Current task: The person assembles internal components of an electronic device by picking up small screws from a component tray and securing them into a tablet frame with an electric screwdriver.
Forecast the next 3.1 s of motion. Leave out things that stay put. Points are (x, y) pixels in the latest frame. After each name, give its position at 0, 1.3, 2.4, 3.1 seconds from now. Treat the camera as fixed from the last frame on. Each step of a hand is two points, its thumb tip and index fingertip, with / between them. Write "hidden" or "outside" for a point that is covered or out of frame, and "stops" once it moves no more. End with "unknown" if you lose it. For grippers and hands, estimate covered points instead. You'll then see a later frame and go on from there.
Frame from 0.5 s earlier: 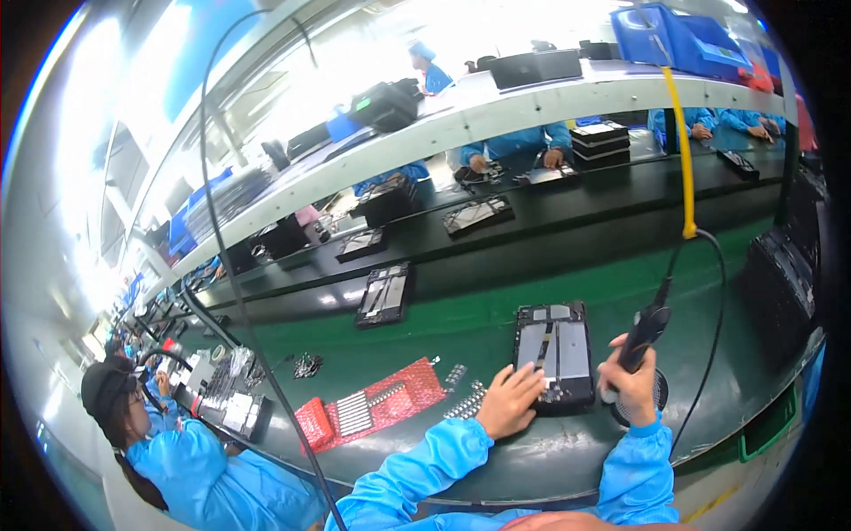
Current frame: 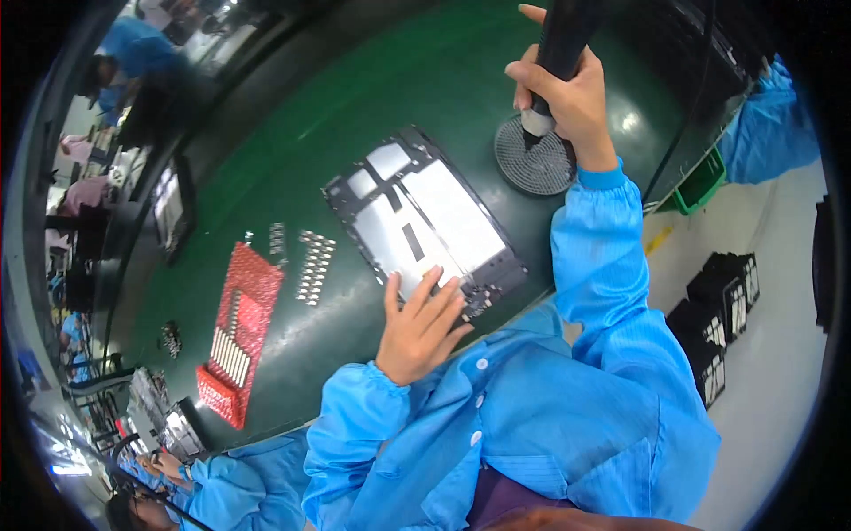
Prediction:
black electric screwdriver: (558, 56) (621, 54) (624, 58) (615, 51)
round black screw tray: (535, 154) (540, 158) (527, 94) (517, 146)
left hand: (461, 329)/(459, 298) (553, 192)/(564, 118) (552, 128)/(530, 58) (500, 111)/(477, 99)
right hand: (515, 63)/(531, 13) (583, 57)/(603, 56) (582, 59)/(602, 55) (576, 58)/(595, 55)

